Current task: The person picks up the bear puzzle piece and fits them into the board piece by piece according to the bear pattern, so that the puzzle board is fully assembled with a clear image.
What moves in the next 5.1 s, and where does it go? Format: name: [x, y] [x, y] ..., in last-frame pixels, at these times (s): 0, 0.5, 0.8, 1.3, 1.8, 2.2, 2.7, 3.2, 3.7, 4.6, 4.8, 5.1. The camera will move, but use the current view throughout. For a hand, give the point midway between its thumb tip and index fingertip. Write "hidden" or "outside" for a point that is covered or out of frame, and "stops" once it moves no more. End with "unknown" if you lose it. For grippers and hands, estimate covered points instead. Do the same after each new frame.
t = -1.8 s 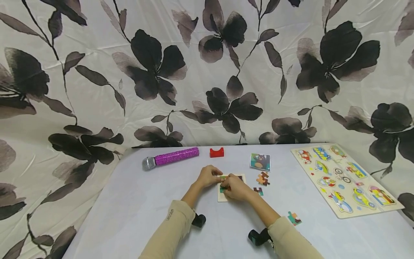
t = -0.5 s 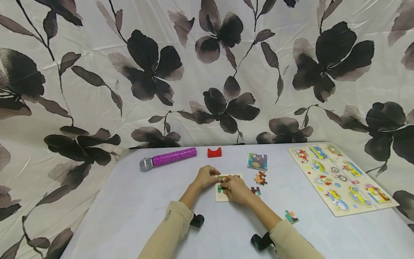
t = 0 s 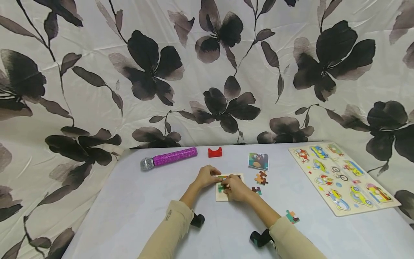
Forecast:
green and brown jigsaw piece: [221, 189] [221, 187] [221, 187] [221, 187] [221, 187] [222, 188] [221, 188] [233, 172] [245, 150] [238, 160] [228, 186] [223, 189]
right hand: [217, 187] [215, 186] [215, 186] [215, 187] [215, 186] [215, 186] [215, 186] [228, 169] [241, 150] [233, 162] [224, 182] [218, 188]

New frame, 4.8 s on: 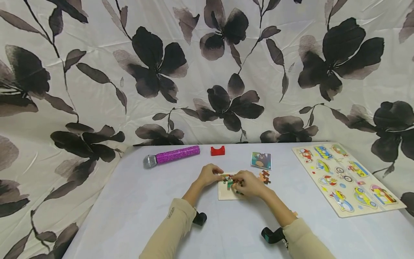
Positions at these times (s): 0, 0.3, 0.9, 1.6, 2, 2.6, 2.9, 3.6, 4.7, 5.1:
right hand: [226, 180] [221, 187] [219, 185] stops

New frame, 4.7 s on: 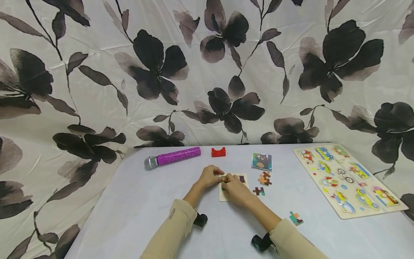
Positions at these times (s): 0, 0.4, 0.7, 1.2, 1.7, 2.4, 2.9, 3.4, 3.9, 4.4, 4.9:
left hand: [218, 176] [218, 176] [218, 177] [219, 178] [220, 178] [219, 178] [225, 177] [226, 181] stops
right hand: [217, 187] [218, 186] [220, 188] [228, 182] [258, 177] [238, 189] [235, 193] [235, 188] [233, 191] [237, 193] [270, 197]

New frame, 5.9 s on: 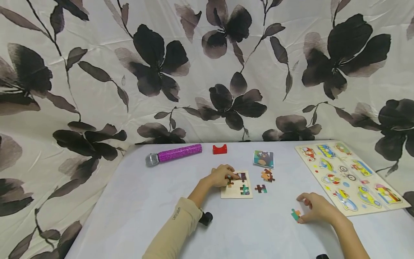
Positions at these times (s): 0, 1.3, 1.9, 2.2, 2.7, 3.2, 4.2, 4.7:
teal and orange corner jigsaw piece: [297, 214] [274, 147] [256, 158] [237, 174] [228, 187] [226, 190] stops
right hand: [289, 209] [266, 146] [251, 158] [233, 173] [222, 191] [221, 193] [224, 192] [243, 177]

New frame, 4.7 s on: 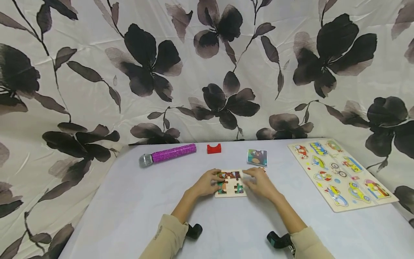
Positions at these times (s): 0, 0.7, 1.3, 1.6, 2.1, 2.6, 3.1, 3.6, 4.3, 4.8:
orange and brown jigsaw piece: [262, 173] [264, 171] [265, 155] [261, 155] [229, 180] [226, 187] stops
right hand: [237, 175] [261, 174] [259, 156] [255, 154] [226, 178] [220, 186] [221, 187] [219, 188] [221, 189] [221, 191]

